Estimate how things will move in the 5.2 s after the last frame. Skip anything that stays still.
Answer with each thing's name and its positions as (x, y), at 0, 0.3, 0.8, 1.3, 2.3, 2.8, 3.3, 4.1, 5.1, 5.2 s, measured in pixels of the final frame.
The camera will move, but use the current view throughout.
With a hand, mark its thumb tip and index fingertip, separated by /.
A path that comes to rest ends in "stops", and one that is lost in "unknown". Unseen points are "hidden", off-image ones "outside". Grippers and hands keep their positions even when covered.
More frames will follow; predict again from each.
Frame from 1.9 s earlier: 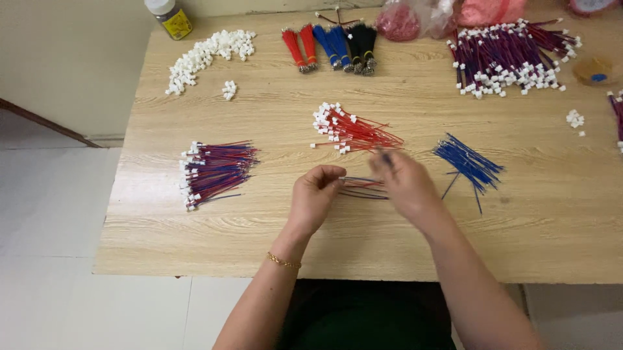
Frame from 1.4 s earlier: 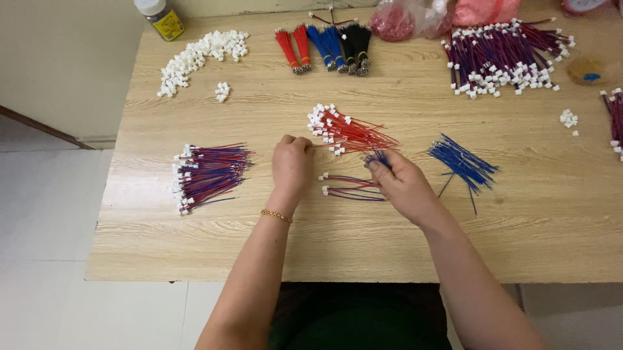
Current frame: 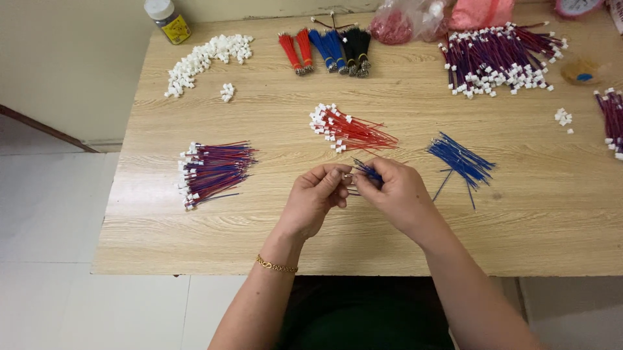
bunch of blue wires: (369, 172) (366, 172) (367, 174) (363, 173) (386, 148) (427, 159) (395, 147) (362, 168) stops
red wire with white connector: hidden hidden hidden hidden hidden (348, 138) (354, 138) (349, 168) (347, 175) (348, 175)
left hand: (339, 169)/(350, 169) (338, 169)/(349, 170) (339, 170)/(350, 171) (345, 173)/(352, 172) (332, 144)/(332, 137) (331, 141)/(329, 134) (327, 146)/(331, 136) (340, 168)/(341, 162) (337, 177)/(339, 163) (337, 178)/(339, 163)
right hand: (356, 179)/(361, 179) (356, 182)/(360, 180) (356, 185)/(360, 184) (355, 180)/(362, 180) (384, 151)/(382, 161) (423, 157)/(415, 154) (392, 152)/(379, 155) (360, 174)/(355, 179) (352, 178)/(357, 175) (353, 178)/(359, 175)

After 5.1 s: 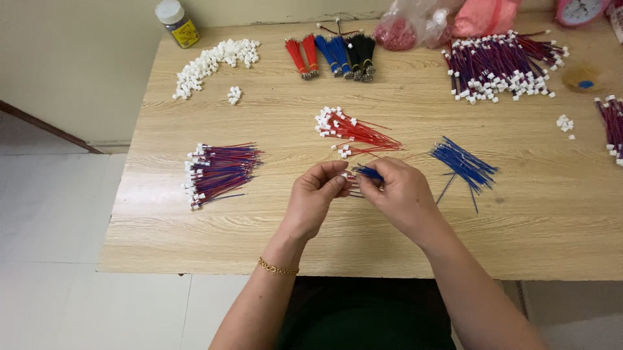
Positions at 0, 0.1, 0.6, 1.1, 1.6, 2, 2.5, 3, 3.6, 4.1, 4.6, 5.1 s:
bunch of blue wires: (369, 173) (371, 173) (371, 173) (370, 174) (370, 173) (368, 173) (404, 147) (386, 164) (378, 172) stops
red wire with white connector: (353, 177) (354, 177) (356, 178) (358, 179) (357, 177) (358, 177) (378, 184) (378, 184) hidden hidden hidden hidden
red wire with white connector: hidden hidden hidden hidden hidden hidden (355, 148) (356, 152) (360, 176) stops
left hand: (342, 179)/(345, 165) (343, 180)/(345, 166) (346, 181)/(347, 167) (347, 181)/(347, 168) (347, 180)/(346, 169) (351, 180)/(350, 170) (335, 151)/(332, 143) (334, 156)/(333, 147) (349, 174)/(351, 172) stops
right hand: (358, 179)/(364, 177) (360, 180)/(365, 177) (361, 182)/(366, 178) (363, 181)/(367, 177) (360, 179)/(366, 178) (358, 177)/(363, 178) (402, 147)/(395, 155) (372, 166)/(373, 168) (363, 180)/(363, 173) (359, 180)/(363, 177) (363, 176)/(366, 177) (364, 174)/(371, 175)

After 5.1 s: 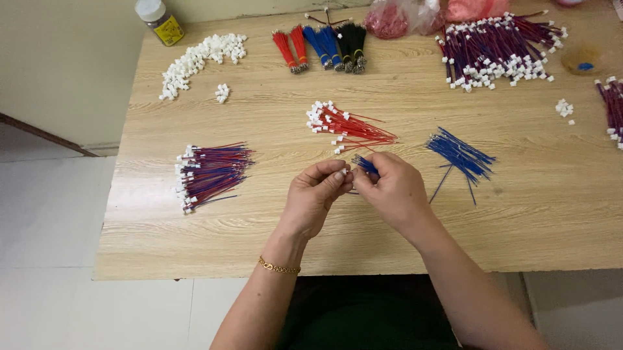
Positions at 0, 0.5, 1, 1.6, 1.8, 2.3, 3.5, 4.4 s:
bunch of blue wires: (366, 165) (361, 171) (353, 170) (373, 152) (402, 142) (407, 141) (388, 143) (364, 157)
red wire with white connector: (351, 172) (349, 174) (346, 175) (367, 176) stops
left hand: (340, 174)/(342, 164) (339, 177)/(342, 168) (334, 177)/(336, 169) (292, 151)/(289, 129) (301, 143)/(297, 120) (276, 175)/(272, 161) (342, 141)/(338, 136) (337, 158)/(337, 150)
right hand: (356, 170)/(363, 171) (350, 174)/(358, 178) (342, 175)/(348, 176) (364, 151)/(358, 156) (392, 139)/(384, 142) (394, 143)/(386, 147) (387, 146)/(381, 142) (354, 158)/(350, 158)

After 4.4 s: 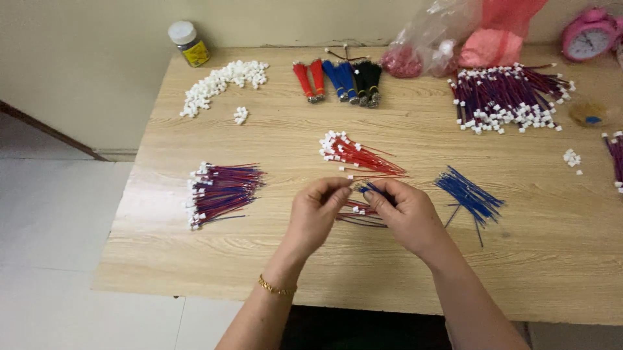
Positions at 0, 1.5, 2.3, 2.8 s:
bunch of blue wires: (376, 192) (379, 201) (375, 208) (376, 211)
red wire with white connector: (367, 182) (358, 204) (353, 206) (353, 210)
left hand: (349, 190)/(350, 182) (341, 203)/(347, 196) (341, 212)/(341, 198) (340, 214)/(341, 203)
right hand: (366, 192)/(362, 192) (365, 209)/(365, 203) (356, 210)/(362, 205) (361, 213)/(367, 209)

